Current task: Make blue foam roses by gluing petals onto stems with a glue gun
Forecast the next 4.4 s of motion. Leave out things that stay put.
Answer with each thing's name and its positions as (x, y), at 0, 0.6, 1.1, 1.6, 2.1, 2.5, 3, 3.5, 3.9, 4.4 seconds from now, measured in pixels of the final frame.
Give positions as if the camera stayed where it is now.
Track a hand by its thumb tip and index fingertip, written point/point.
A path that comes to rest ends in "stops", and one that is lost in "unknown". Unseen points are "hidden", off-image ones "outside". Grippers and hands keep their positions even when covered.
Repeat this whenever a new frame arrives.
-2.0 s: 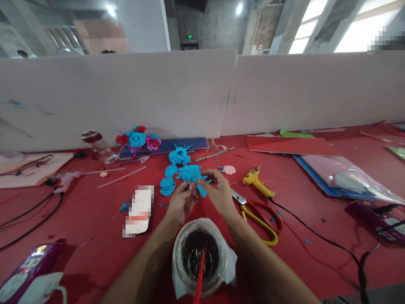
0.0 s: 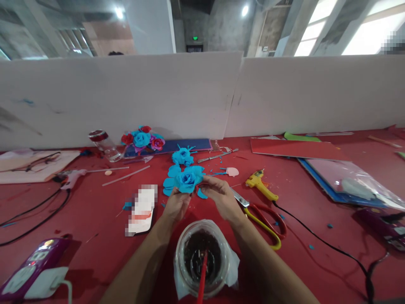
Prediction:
blue foam rose on a stem: (189, 178) (192, 180) (192, 180) (195, 182) (191, 174) (195, 175) stops
left hand: (195, 187)/(188, 181) (195, 186)/(188, 187) (195, 187)/(190, 186) (196, 187)/(194, 189) (196, 186)/(194, 185) (200, 188)/(197, 187) (201, 189)/(199, 189) (201, 189)/(202, 189) (200, 188)/(200, 187) (200, 187)/(201, 185)
right hand: (200, 189)/(194, 181) (206, 182)/(201, 178) (214, 171)/(201, 179) (221, 167)/(206, 174) (203, 181)/(202, 179) (201, 184)/(203, 187) (201, 186)/(201, 186) (199, 184)/(200, 182) stops

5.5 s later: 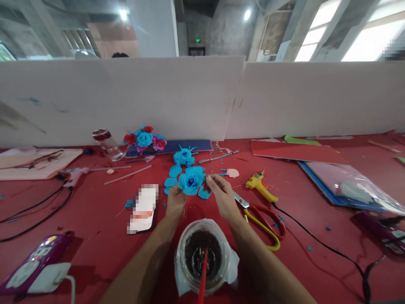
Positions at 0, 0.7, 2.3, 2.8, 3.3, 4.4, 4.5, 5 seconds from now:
blue foam rose on a stem: (192, 180) (191, 180) (143, 176) (168, 174) (167, 171) (174, 175) stops
left hand: (195, 185)/(192, 184) (194, 185)/(191, 186) (154, 179)/(154, 184) (173, 176)/(173, 176) (172, 175)/(174, 180) (190, 180)/(188, 179) stops
right hand: (208, 177)/(205, 185) (211, 177)/(208, 185) (176, 186)/(177, 188) (183, 182)/(184, 187) (190, 173)/(190, 176) (195, 182)/(194, 181) (194, 183)/(193, 182) (191, 185)/(191, 184)

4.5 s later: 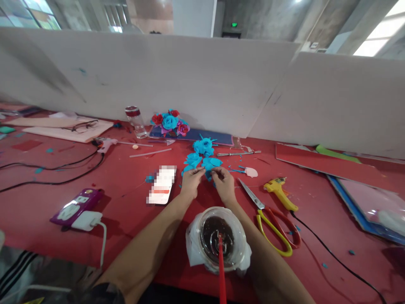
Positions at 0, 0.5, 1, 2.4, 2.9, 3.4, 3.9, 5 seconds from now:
blue foam rose on a stem: (193, 160) (194, 162) (193, 162) (184, 160) (184, 161) (189, 160) (192, 161) (168, 157)
blue foam petal: (213, 164) (213, 163) (213, 163) (232, 166) (213, 166) (213, 167) (213, 165) (193, 156)
left hand: (209, 168)/(206, 168) (210, 169)/(208, 169) (209, 170)/(207, 169) (197, 168)/(197, 166) (202, 166)/(200, 164) (204, 167)/(200, 171) (210, 168)/(203, 170) (193, 156)/(186, 161)
right hand: (213, 172)/(212, 171) (210, 174)/(209, 173) (212, 173)/(211, 173) (237, 166)/(237, 164) (220, 168)/(221, 165) (224, 169)/(222, 167) (222, 169)/(219, 171) (230, 172)/(227, 173)

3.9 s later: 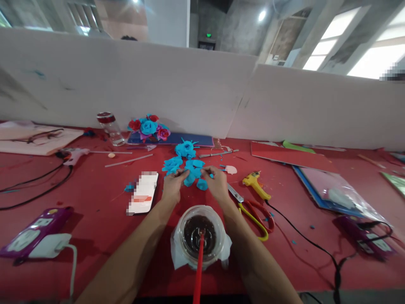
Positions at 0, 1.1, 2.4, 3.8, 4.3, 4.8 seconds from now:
blue foam rose on a stem: (172, 165) (146, 163) hidden (200, 167) (200, 166) (206, 171)
blue foam petal: (194, 167) (173, 160) hidden (217, 187) (216, 184) (219, 189)
yellow glue gun: (254, 182) (254, 182) (254, 182) (267, 177) (239, 180) (265, 181)
scissors with yellow and red handles: (246, 205) (246, 205) (246, 205) (246, 205) (246, 205) (262, 203)
left hand: (191, 170)/(185, 173) (172, 160)/(166, 165) unknown
right hand: (203, 170)/(200, 172) (211, 172)/(209, 173) (228, 173)/(224, 171) (266, 184)/(267, 181) (234, 191)/(242, 180) (254, 186)/(256, 190)

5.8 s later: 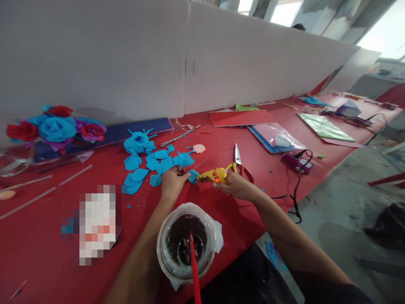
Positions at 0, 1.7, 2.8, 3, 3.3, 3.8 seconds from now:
blue foam rose on a stem: (181, 161) (183, 161) (183, 161) (182, 161) (183, 161) (168, 161)
yellow glue gun: (216, 176) (221, 173) (220, 172) (220, 171) (222, 170) (249, 147)
right hand: (210, 185)/(223, 191) (212, 182)/(223, 188) (212, 181)/(226, 188) (213, 180)/(227, 187) (217, 177)/(225, 183) (250, 157)/(249, 151)

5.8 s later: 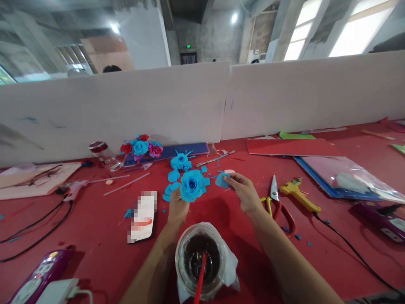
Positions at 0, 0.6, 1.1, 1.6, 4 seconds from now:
blue foam petal: (222, 180) (221, 179) (217, 180) (209, 183) (205, 185)
left hand: (192, 188)/(191, 197) (189, 190)/(192, 194) (192, 187)/(191, 191) (202, 189)/(197, 185) (198, 191)/(195, 198)
right hand: (224, 176)/(224, 178) (224, 176)/(223, 177) (221, 178)/(221, 178) (214, 180)/(213, 180) (201, 192)/(201, 190)

